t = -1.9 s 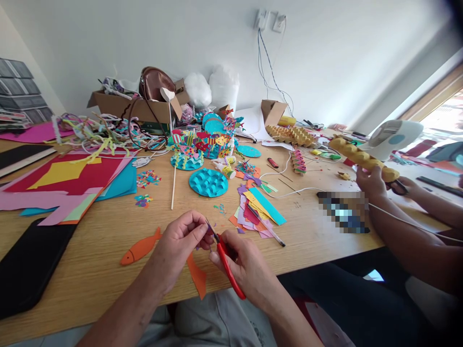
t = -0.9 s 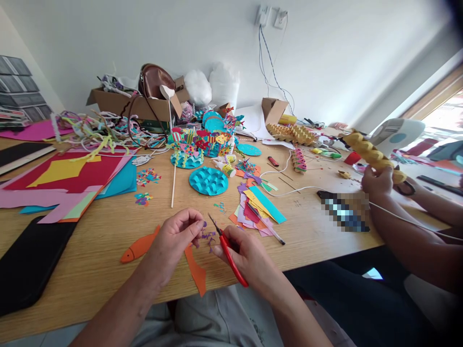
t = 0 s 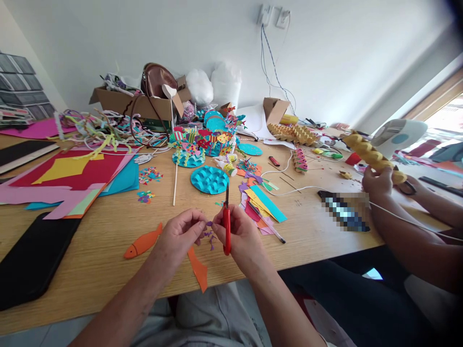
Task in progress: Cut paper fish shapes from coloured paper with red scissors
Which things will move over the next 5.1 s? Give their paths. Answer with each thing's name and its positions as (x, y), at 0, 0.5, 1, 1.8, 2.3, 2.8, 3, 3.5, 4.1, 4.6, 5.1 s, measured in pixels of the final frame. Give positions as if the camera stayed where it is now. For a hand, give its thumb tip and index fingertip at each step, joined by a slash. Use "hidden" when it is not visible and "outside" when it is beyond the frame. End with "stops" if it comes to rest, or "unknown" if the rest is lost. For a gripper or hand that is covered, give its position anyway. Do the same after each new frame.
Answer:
red-handled scissors: (227, 222) (223, 222) (225, 222) (227, 224) (221, 250) (221, 248) (221, 249) (224, 252) (231, 244) (231, 238) (277, 231)
small purple paper piece: (209, 224) (211, 225) (208, 221) (204, 221) (206, 217) (206, 219) (206, 221) (203, 224) (143, 194) (142, 195) hidden
left hand: (207, 221)/(208, 227) (213, 226)/(214, 232) (209, 221)/(209, 224) (205, 220)/(206, 226) (206, 216)/(208, 220) (208, 219)/(210, 223) (207, 221)/(209, 225) (205, 224)/(205, 230) (144, 193)/(143, 198) (146, 193)/(148, 188) (218, 216)/(224, 221)
right hand: (212, 225)/(219, 223) (216, 226)/(219, 225) (206, 222)/(216, 220) (214, 225)/(221, 227) (207, 242)/(223, 251) (208, 243)/(226, 252) (208, 246)/(226, 253) (208, 248)/(231, 257) (218, 239)/(228, 245) (224, 234)/(229, 240) (264, 216)/(262, 231)

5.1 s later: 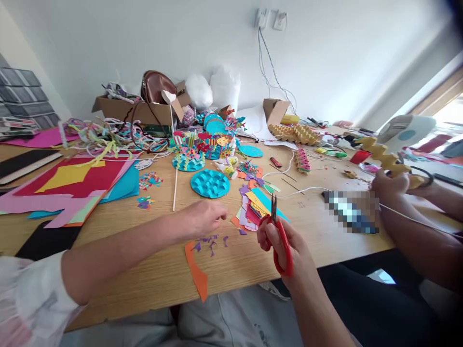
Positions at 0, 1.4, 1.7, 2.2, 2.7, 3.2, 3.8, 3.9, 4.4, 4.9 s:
red-handled scissors: (278, 237) (249, 224) (247, 220) (241, 225) (235, 229) (229, 257) (229, 255) (230, 255) (229, 254) (227, 227)
small purple paper piece: hidden (234, 222) (232, 219) (227, 221) (216, 222) (212, 222) (214, 225) (213, 225) (210, 223) (214, 230)
left hand: (218, 221)/(224, 226) (234, 223)/(233, 220) (229, 219)/(228, 218) (229, 223)/(228, 226) (220, 219)/(216, 225) (213, 224)/(210, 224) (215, 227)/(212, 228) (214, 227)/(211, 227) (212, 222)/(210, 223) (218, 232)/(214, 227)
right hand: (264, 221)/(263, 237) (229, 226)/(241, 223) (231, 220)/(239, 220) (224, 224)/(234, 224) (218, 226)/(227, 230) (214, 250)/(231, 259) (213, 250)/(233, 260) (214, 251)/(233, 260) (215, 249)/(235, 259) (220, 232)/(226, 231)

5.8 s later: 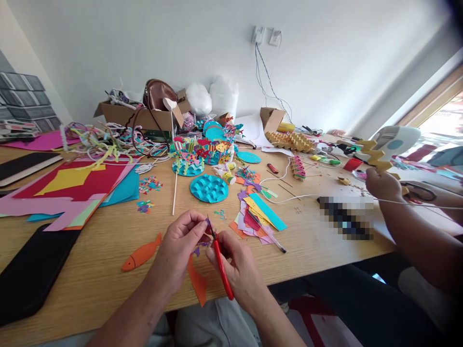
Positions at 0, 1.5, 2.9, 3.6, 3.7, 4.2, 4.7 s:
small purple paper piece: (208, 222) (207, 224) (206, 229) (207, 229) (207, 229) (206, 232) (201, 231)
left hand: (210, 222)/(209, 226) (207, 223)/(208, 228) (208, 229)/(208, 234) (210, 229)/(209, 235) (211, 231)/(209, 236) (210, 233)/(207, 238) (204, 230)/(200, 236)
right hand: (206, 247)/(220, 258) (206, 251)/(225, 264) (207, 257)/(226, 269) (208, 257)/(227, 269) (208, 257)/(226, 269) (209, 261)/(227, 270) (212, 257)/(229, 267)

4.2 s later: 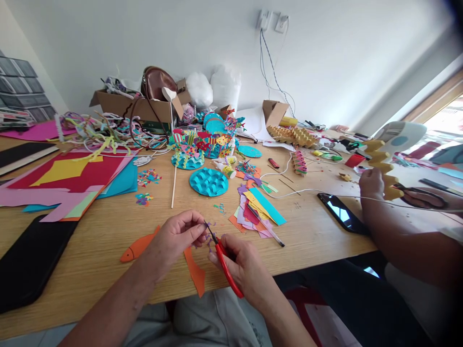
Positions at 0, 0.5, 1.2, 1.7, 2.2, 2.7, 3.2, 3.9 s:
red-handled scissors: (224, 257) (223, 256) (254, 250) (262, 248) (258, 240) (258, 235) (256, 224) (261, 221)
small purple paper piece: (205, 226) (200, 224) (145, 193) (142, 195) hidden hidden hidden hidden
orange paper offcut: (196, 273) (196, 273) (196, 273) (196, 273) (188, 267) (182, 262) (179, 239) (185, 235)
left hand: (209, 226)/(206, 231) (203, 223)/(199, 230) (147, 195)/(143, 199) (140, 193)/(140, 197) unknown
right hand: (208, 253)/(226, 263) (211, 250)/(228, 260) (255, 251)/(256, 257) (263, 253)/(262, 256) (263, 250)/(260, 254) (262, 251)/(259, 257) (253, 250)/(246, 247) (211, 265)/(212, 239)

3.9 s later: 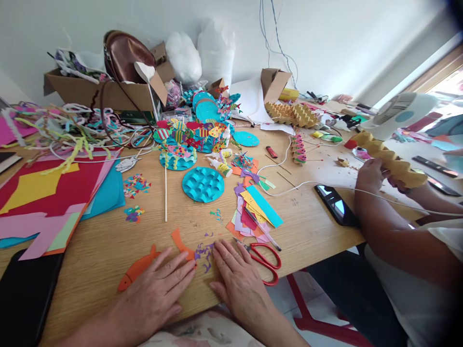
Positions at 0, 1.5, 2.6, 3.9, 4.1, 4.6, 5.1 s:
orange paper offcut: (183, 246) (189, 239) stops
bunch of purple paper scraps: (204, 254) (208, 244) (212, 246) (208, 242) (207, 243) (209, 244) (211, 245)
left hand: (177, 292)/(199, 272) (167, 241)/(183, 232) (178, 257)/(194, 244) (177, 255)/(198, 245) (180, 259)/(199, 246) (174, 254)/(192, 243) (169, 249)/(188, 240)
right hand: (210, 281)/(210, 251) (216, 241)/(210, 233) (214, 251)/(207, 244) (203, 241)/(205, 222) (202, 253)/(200, 237) (199, 266)/(196, 240) (216, 264)/(210, 239)

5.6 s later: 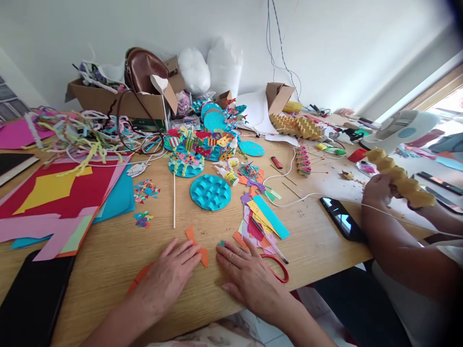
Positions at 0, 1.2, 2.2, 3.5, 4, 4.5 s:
bunch of purple paper scraps: hidden (223, 253) (220, 249) (252, 168) (249, 170) (249, 170)
left hand: (191, 265)/(204, 259) (185, 259)/(201, 257) (186, 253)/(204, 251) unknown
right hand: (220, 289)/(211, 256) (225, 259)/(219, 253) (229, 252)/(220, 253) (251, 162)/(252, 162) unknown

